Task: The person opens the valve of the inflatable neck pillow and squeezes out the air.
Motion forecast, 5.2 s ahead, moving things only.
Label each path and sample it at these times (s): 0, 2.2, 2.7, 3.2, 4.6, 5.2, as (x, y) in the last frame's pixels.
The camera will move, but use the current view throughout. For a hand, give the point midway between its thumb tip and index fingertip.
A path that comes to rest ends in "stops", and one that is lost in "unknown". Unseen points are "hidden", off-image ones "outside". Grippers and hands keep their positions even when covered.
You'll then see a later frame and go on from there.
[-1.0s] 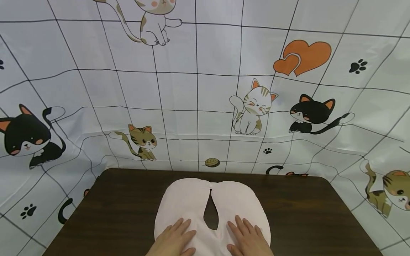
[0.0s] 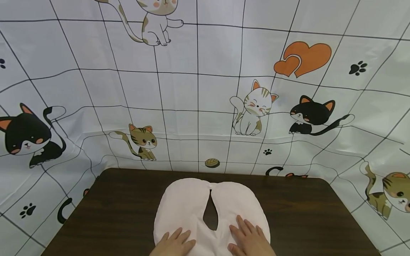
left hand: outside outside outside outside (202, 190) (201, 193)
right hand: (226, 238) (218, 253) unknown

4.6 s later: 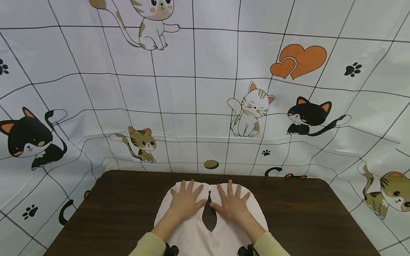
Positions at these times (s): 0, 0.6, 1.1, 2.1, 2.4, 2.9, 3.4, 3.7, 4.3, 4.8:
left hand: (202, 192) (201, 195) (201, 195) (197, 198) (198, 200) (197, 199) (193, 200) (193, 202) (196, 211) (195, 212)

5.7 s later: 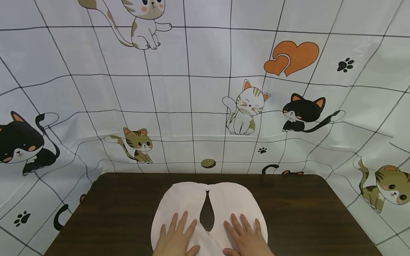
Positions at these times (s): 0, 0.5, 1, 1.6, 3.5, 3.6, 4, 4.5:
left hand: (195, 233) (195, 236) (194, 243) (194, 246) outside (189, 250) (170, 212) (164, 200)

